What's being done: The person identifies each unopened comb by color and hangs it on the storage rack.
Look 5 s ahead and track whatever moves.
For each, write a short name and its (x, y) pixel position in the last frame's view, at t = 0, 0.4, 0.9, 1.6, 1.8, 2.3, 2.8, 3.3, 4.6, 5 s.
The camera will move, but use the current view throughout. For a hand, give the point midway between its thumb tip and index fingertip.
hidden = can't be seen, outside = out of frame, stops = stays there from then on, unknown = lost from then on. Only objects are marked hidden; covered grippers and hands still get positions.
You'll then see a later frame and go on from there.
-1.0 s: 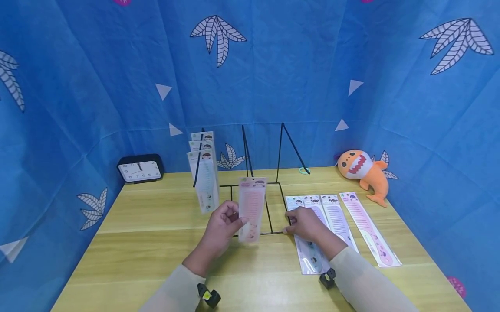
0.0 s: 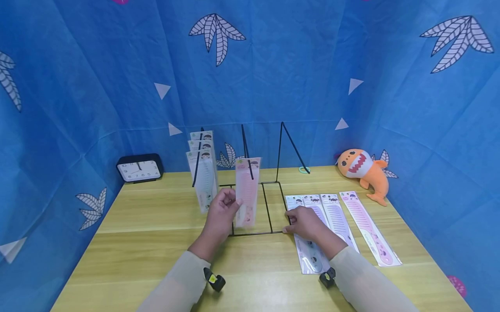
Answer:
packaged pink comb: (247, 193) (245, 177) (244, 166) (242, 162) stops
left hand: (241, 197) (241, 182) (239, 170) (237, 166) (237, 166) (238, 168) (240, 199) (222, 227) (218, 225) (218, 225)

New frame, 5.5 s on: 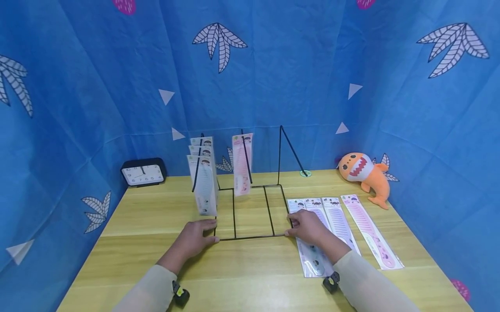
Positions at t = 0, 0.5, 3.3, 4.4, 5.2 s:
packaged pink comb: (370, 229) (370, 229) (369, 227) (279, 220) (254, 217)
right hand: (286, 225) (287, 227) (381, 225) (293, 230) (268, 227)

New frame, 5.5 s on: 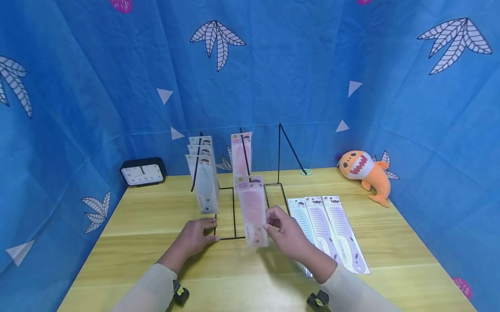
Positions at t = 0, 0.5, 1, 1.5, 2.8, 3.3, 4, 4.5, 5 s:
packaged pink comb: (253, 212) (251, 200) (248, 186) (245, 175) stops
right hand: (267, 223) (263, 210) (260, 196) (257, 186) (254, 181) (262, 183) (334, 214) (347, 225) (351, 226)

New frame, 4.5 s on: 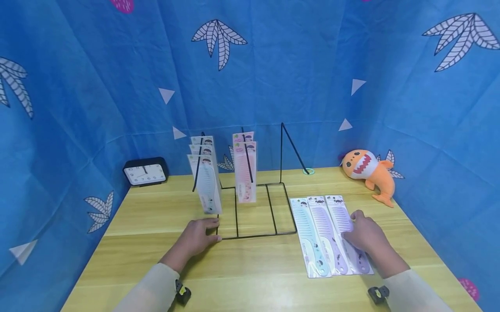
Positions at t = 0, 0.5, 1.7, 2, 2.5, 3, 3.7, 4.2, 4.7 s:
packaged purple comb: (345, 231) (346, 230) (342, 195) (329, 197) (309, 207) (304, 208) (299, 198) (293, 184) (287, 171)
right hand: (350, 226) (354, 226) (353, 197) (339, 202) (320, 208) (315, 210) (310, 201) (303, 186) (297, 174)

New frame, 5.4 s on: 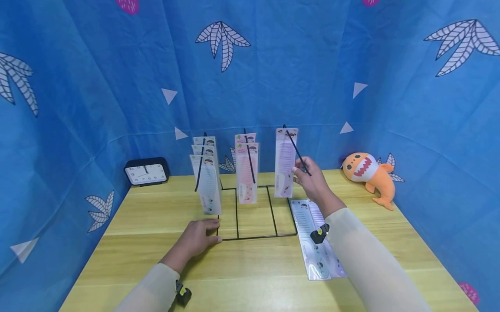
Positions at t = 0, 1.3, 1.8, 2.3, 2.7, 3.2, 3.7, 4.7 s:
packaged purple comb: (320, 220) (320, 220) (320, 220) (320, 220) (320, 220) (330, 237) (337, 236) (345, 235)
right hand: (296, 166) (296, 165) (295, 166) (302, 174) (323, 211) (332, 234) (344, 238) (351, 235)

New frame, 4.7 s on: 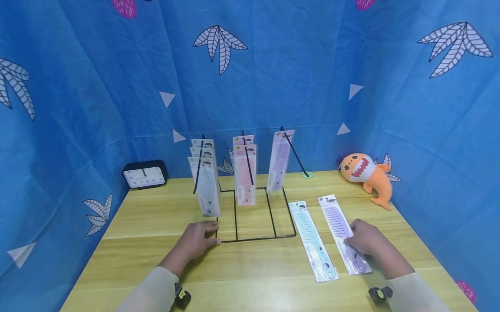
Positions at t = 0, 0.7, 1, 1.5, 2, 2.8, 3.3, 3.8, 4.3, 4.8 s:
packaged purple comb: (341, 233) (342, 193) (321, 203) (309, 209) (309, 209) (300, 199) (292, 185) (289, 174) (287, 170) (287, 169)
right hand: (349, 235) (342, 204) (322, 212) (311, 216) (308, 215) (303, 204) (296, 190) (295, 181) (294, 178) (293, 176)

